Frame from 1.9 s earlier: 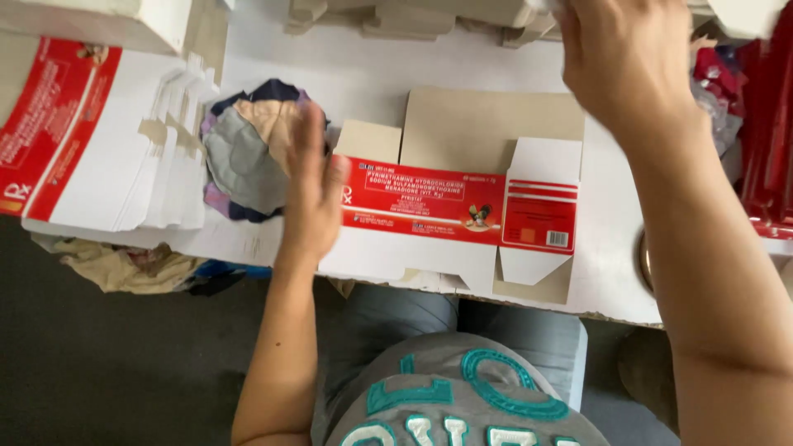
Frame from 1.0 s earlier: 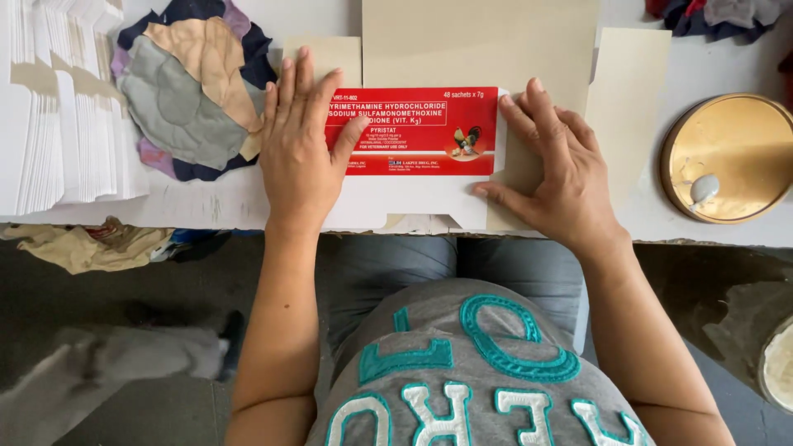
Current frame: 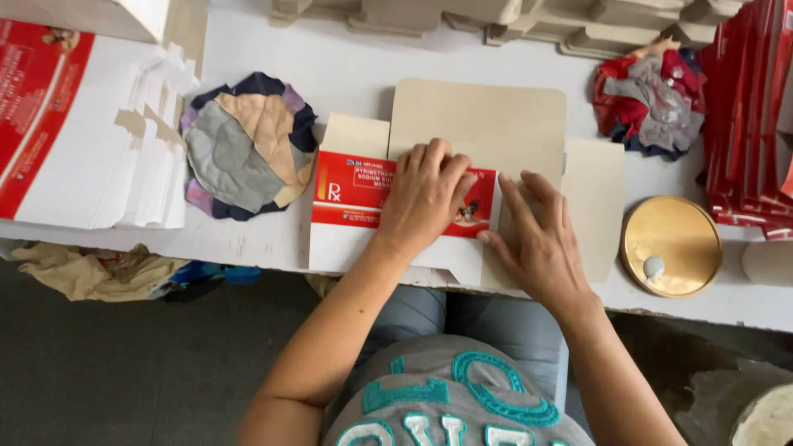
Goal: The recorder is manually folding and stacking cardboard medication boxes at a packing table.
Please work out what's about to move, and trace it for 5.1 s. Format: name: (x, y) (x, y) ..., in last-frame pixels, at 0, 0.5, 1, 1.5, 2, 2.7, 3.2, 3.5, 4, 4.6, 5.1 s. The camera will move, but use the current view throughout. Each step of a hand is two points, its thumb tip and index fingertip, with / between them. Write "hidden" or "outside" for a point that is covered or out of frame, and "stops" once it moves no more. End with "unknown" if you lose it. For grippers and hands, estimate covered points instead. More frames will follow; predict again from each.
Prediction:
red and white medication carton: (461, 186) (459, 188) (464, 185) (470, 185) (476, 185) (493, 180) (494, 185) (473, 181) (474, 177) (479, 179) (462, 180)
left hand: (474, 177)/(462, 164) (476, 180)/(466, 165) (476, 177)/(465, 165) (476, 176)/(465, 166) (475, 176)/(469, 162) (481, 173)/(474, 161) (490, 179)/(481, 161) (482, 179)/(472, 163) (482, 175)/(471, 161) (479, 174)/(470, 162) (474, 177)/(468, 167)
right hand: (482, 236)/(508, 174) (474, 232)/(499, 172) (474, 290)/(494, 231) (476, 294)/(496, 237) (594, 281)/(636, 250) (632, 297)/(663, 280) (567, 239)/(584, 201) (519, 209)/(512, 175) (518, 247)/(505, 213) (530, 269)/(540, 236) (519, 226)/(570, 164)

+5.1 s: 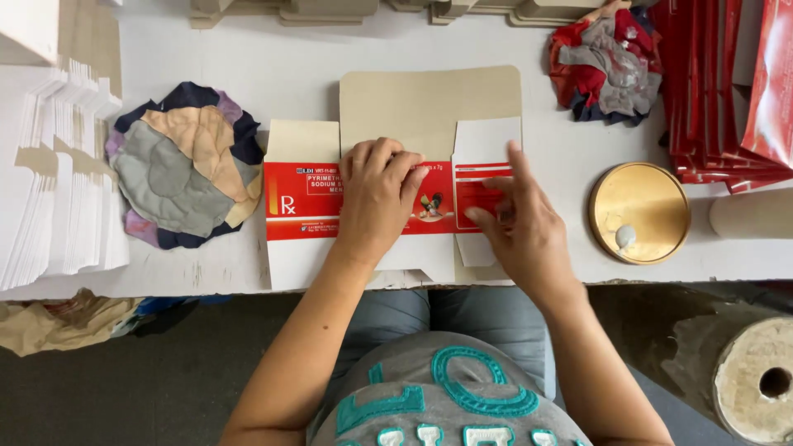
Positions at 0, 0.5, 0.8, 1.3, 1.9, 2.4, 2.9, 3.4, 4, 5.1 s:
red and white medication carton: (403, 181) (396, 179) (401, 178) (405, 165) (427, 178) (415, 251) hidden hidden hidden hidden
red and white medication carton: hidden hidden hidden hidden outside (476, 75) (451, 138) (459, 150) (448, 151) (427, 178)
left hand: (426, 170)/(418, 161) (445, 192)/(416, 159) (446, 193)/(417, 155) (464, 258)/(448, 203) (460, 211)/(451, 141) (444, 196)/(436, 147) (343, 127)/(335, 98) (303, 117)/(303, 89) (361, 156)/(341, 114) (383, 209)/(331, 153)
right hand: (477, 215)/(519, 146) (437, 254)/(472, 152) (431, 259)/(481, 146) (472, 189)/(479, 135) outside (519, 189)/(503, 134) (469, 176)/(491, 105) (461, 188)/(492, 108) (446, 208)/(480, 118) (436, 250)/(470, 146)

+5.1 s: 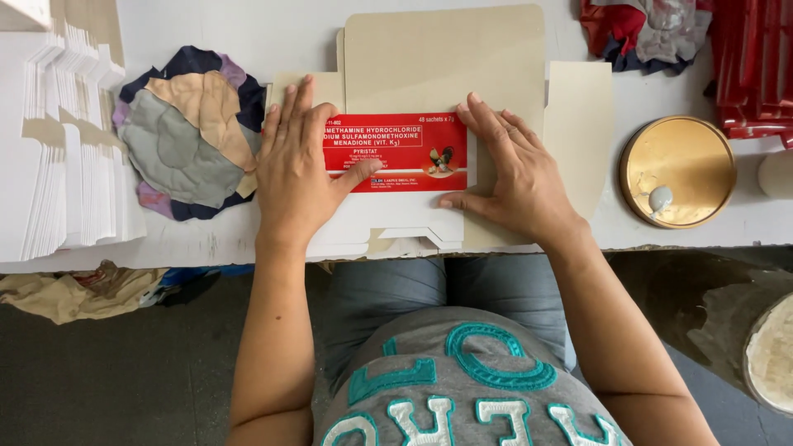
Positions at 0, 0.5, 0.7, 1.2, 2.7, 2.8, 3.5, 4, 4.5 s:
red and white medication carton: (431, 134) (432, 131) (438, 128) (439, 124) (436, 121) (438, 121) (435, 123) (413, 133) (414, 124)
left hand: (386, 169)/(331, 111) (447, 115)/(441, 95) (454, 117)/(442, 96) (463, 114)/(448, 96) (459, 115)/(448, 97) (458, 115)/(448, 96) (457, 114)/(447, 97) (449, 116)/(443, 105) (454, 122)/(446, 100)
right hand: (442, 211)/(475, 96) (500, 188)/(548, 126) (629, 211)/(679, 179) (632, 223)/(662, 205) (503, 204)/(476, 178) (504, 202)/(477, 173) (529, 216)/(549, 167) (526, 165)/(556, 94) (482, 160)/(502, 95)

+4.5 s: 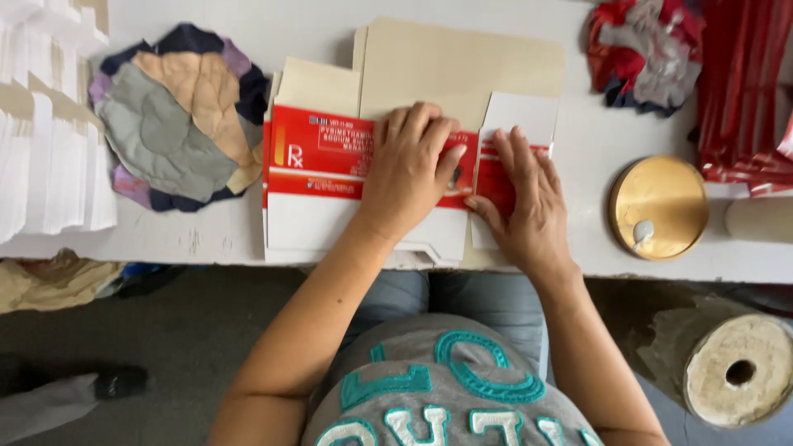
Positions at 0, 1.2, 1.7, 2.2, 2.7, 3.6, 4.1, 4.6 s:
red and white medication carton: (419, 146) (421, 146) (421, 148) (423, 152) (422, 151) (423, 163) (415, 160) hidden
red and white medication carton: hidden hidden hidden hidden hidden hidden outside (436, 152)
left hand: (460, 150)/(454, 128) (483, 173)/(454, 127) (477, 175)/(453, 128) (370, 158)/(335, 93) (482, 188)/(482, 127) (483, 209)/(478, 141) (475, 202)/(470, 138) (372, 144)/(358, 95)
right hand: (482, 190)/(510, 132) (443, 231)/(515, 129) (442, 231)/(510, 127) (450, 232)/(523, 129) (444, 233)/(505, 129) (502, 169)/(546, 60) outside (477, 189)/(510, 125)

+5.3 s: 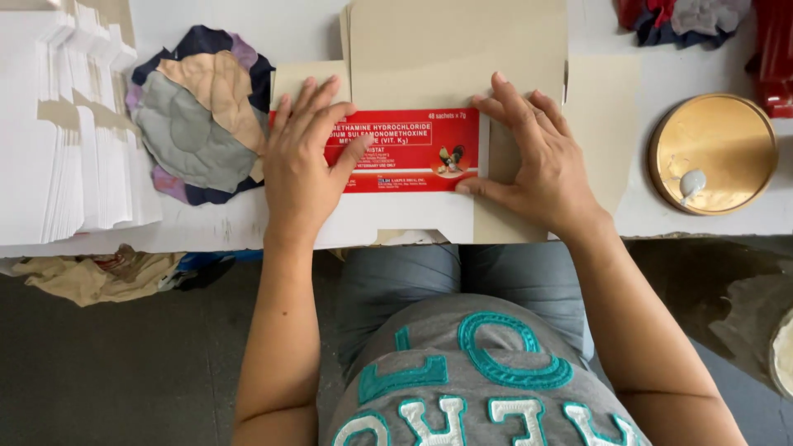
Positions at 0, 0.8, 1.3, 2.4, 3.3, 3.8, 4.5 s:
red and white medication carton: (449, 128) (434, 134) (438, 126) (443, 128) (443, 129) (424, 131) (420, 125)
left hand: (373, 135)/(348, 110) (451, 124)/(445, 102) (456, 115)/(448, 100) (467, 124)/(456, 106) (462, 117)/(452, 108) (455, 125)/(450, 114) (472, 134)/(454, 107)
right hand: (459, 191)/(502, 73) (514, 181)/(573, 106) (650, 215)/(686, 186) (502, 150)/(480, 114) (511, 225)/(480, 189) (587, 177)/(647, 106) (460, 198)/(508, 100)

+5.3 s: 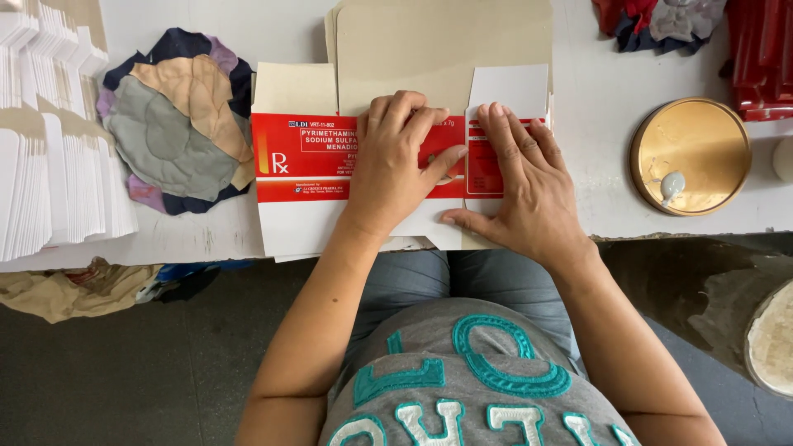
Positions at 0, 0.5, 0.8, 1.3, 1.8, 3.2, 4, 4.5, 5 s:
red and white medication carton: (409, 134) (413, 134) (412, 144) (415, 154) hidden hidden hidden hidden hidden
left hand: (468, 155)/(444, 116) (479, 220)/(469, 157) (477, 204)/(472, 133) (476, 209)/(466, 124) (379, 157)/(366, 104) (354, 146)/(341, 94) (476, 120)/(455, 102) stops
right hand: (442, 224)/(499, 109) (495, 167)/(512, 103) (498, 169)/(513, 100) outside (488, 187)/(522, 103) (452, 211)/(514, 106) (622, 209)/(702, 171) (649, 230)/(687, 197) (643, 222)/(677, 206)

